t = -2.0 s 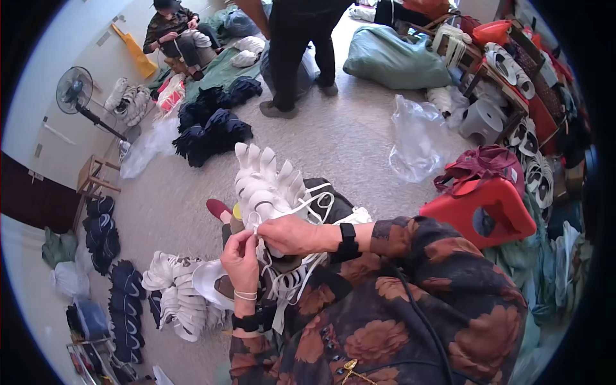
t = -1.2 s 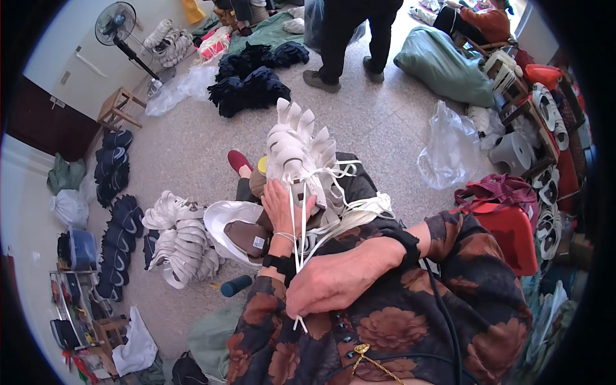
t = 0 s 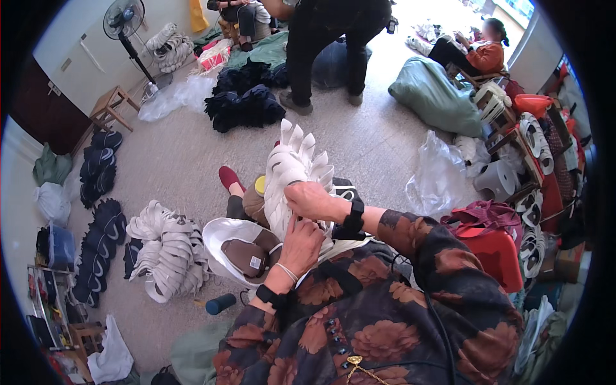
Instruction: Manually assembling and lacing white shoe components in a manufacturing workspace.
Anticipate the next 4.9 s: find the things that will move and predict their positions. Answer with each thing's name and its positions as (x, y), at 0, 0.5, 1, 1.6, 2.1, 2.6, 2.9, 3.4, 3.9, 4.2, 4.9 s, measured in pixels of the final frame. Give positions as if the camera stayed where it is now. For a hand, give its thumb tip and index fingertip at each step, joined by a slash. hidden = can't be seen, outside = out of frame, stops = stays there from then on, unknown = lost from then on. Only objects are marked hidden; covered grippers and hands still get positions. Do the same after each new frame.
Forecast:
white shoelace: (296, 214) (295, 211) (287, 206) (283, 202) (292, 203) (300, 201) (304, 199) (304, 203) (301, 214) (302, 212) (309, 220)
right hand: (290, 201)/(296, 199) (273, 190)/(271, 184) (296, 200)/(292, 197) (270, 184)/(272, 182) (308, 198)/(309, 194) (321, 186)/(320, 185) (331, 201)/(337, 204) (310, 187)/(310, 185) (292, 200)/(290, 198) (278, 198)/(279, 196) (290, 186)/(286, 166)

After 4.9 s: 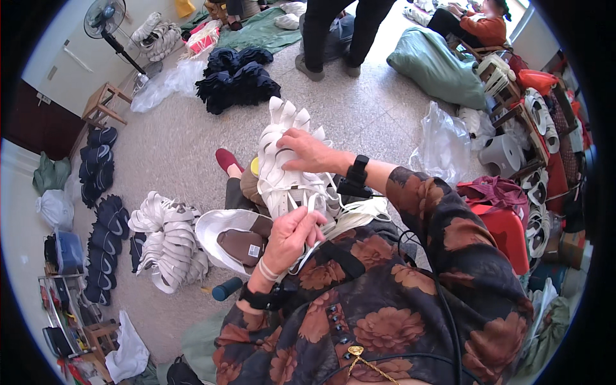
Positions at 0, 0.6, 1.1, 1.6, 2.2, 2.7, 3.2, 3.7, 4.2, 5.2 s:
white shoelace: (306, 204) (309, 231) (309, 225) (310, 223) (308, 214) (336, 211) (315, 218) (310, 216) (313, 215) (314, 258)
left hand: (313, 214)/(322, 224) (332, 257)/(338, 268) (335, 249)/(333, 255) (328, 241)/(329, 248) (323, 232)/(325, 237) (333, 221)/(330, 226) (339, 237)/(337, 245) (340, 234)/(339, 242) (333, 236)/(337, 248) (319, 301)/(327, 314)
right hand: (286, 167)/(280, 146) (293, 162)/(289, 146) (288, 186)/(292, 182) (282, 175)/(279, 168) (296, 179)/(288, 175) (357, 195)/(352, 201) (328, 179)/(318, 170) (320, 184)/(319, 179) (281, 163)/(287, 151) (277, 157)/(284, 149)

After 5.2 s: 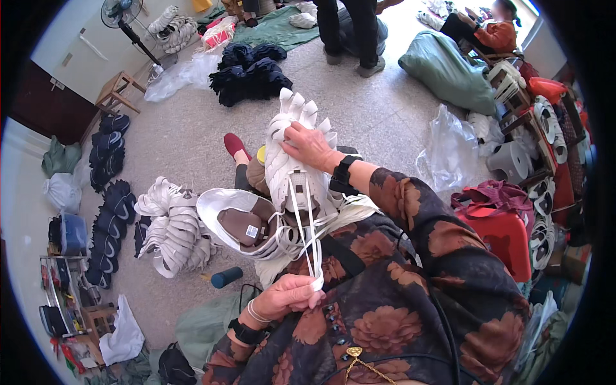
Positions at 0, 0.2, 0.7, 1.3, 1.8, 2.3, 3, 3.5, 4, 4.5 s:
white shoelace: (310, 241) (308, 239) (293, 234) (293, 215) (295, 222) (307, 237) (305, 200) (307, 195) (305, 188) (294, 186)
left hand: (312, 285)/(318, 300) (313, 285)/(326, 292) (268, 271)/(290, 286) (246, 252)/(275, 275) (261, 269)/(285, 288) (319, 286)/(323, 295) (311, 200)/(303, 199) (295, 190)/(297, 193) (289, 187)/(277, 181) (273, 189)/(270, 183)
right hand: (282, 145)/(289, 138) (286, 142)/(291, 136) (321, 170)/(316, 167) (329, 198)/(324, 197) (320, 190)/(314, 195) (295, 190)/(288, 195) (310, 213)/(304, 215) (324, 203)/(320, 206) (324, 192)/(323, 200) (312, 187)/(320, 196)

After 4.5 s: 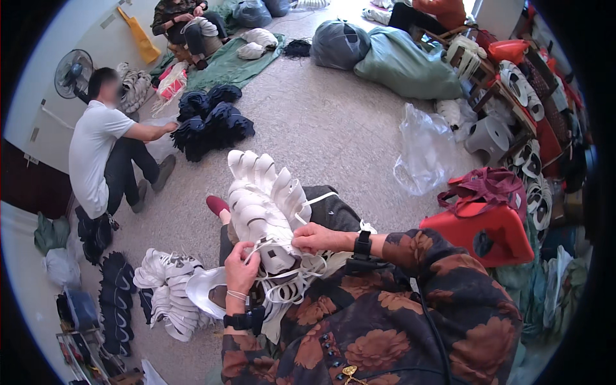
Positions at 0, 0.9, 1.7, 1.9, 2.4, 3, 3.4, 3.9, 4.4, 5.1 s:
white shoelace: (274, 245) (296, 229) (273, 244) (271, 245) (265, 250) (266, 249) (268, 262) (267, 252) (281, 243) (284, 272)
left hand: (255, 253)/(251, 247) (205, 296)/(202, 292) (295, 248)/(284, 241) (295, 248)/(282, 239) (298, 247)/(286, 238) (285, 243)/(289, 237) (258, 287)/(265, 289) (272, 270)/(266, 266) (279, 247)/(275, 246) (275, 356)/(273, 358)
right hand: (292, 243)/(302, 250) (429, 143)/(427, 151) (300, 236)/(299, 240) (295, 235)/(296, 234) (292, 240)/(295, 235) (294, 244)/(293, 229) (298, 243)/(294, 227) (288, 235)/(289, 230) (291, 247)/(295, 238) (294, 244)/(287, 229)

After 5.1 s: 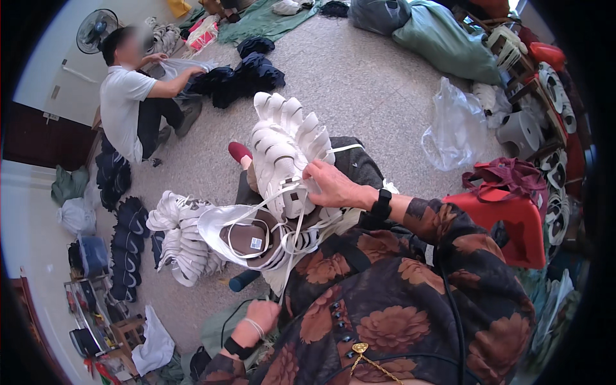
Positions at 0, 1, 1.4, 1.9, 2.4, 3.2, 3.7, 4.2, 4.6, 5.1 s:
white shoelace: (298, 221) (289, 196) (313, 164) (315, 176) (312, 177) (311, 178) (311, 173) (308, 173) (305, 172) (320, 177)
left hand: (276, 310)/(274, 312) (269, 240)/(270, 232) (271, 210)/(274, 204) (265, 187)/(265, 183) (269, 186)/(272, 186) (276, 183)/(277, 185) (288, 199)/(279, 183) (281, 194)/(278, 187) (280, 194)/(277, 191) (279, 195)/(271, 183)
right hand: (313, 193)/(308, 177) (304, 162)/(303, 159) (358, 114)/(351, 117) (370, 138)/(367, 134) (303, 203)/(296, 199) (296, 213)/(286, 201) (301, 195)/(302, 193) (292, 196)/(293, 190) (290, 193)/(292, 189) (388, 163)/(390, 165)

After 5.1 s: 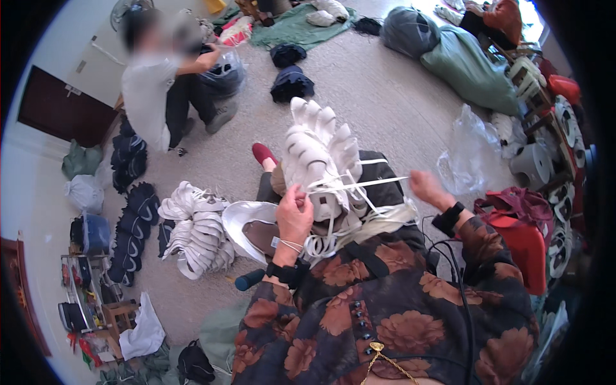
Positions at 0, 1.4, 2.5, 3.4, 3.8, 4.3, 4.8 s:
white shoelace: (346, 187) (329, 203) (343, 193) (329, 197) (332, 201) (339, 228) (335, 219)
left hand: (306, 198)/(300, 186) (324, 209)/(321, 202) (312, 207)/(305, 197) (311, 207)/(308, 192) (314, 207)/(309, 192) (334, 203)/(331, 197) (319, 200)/(320, 192)
right hand: (410, 182)/(411, 184) (337, 195)/(347, 197) (382, 192)/(392, 198) (342, 197)/(344, 191) (346, 210)/(348, 210) (349, 244)/(352, 245) (353, 234)/(354, 237)

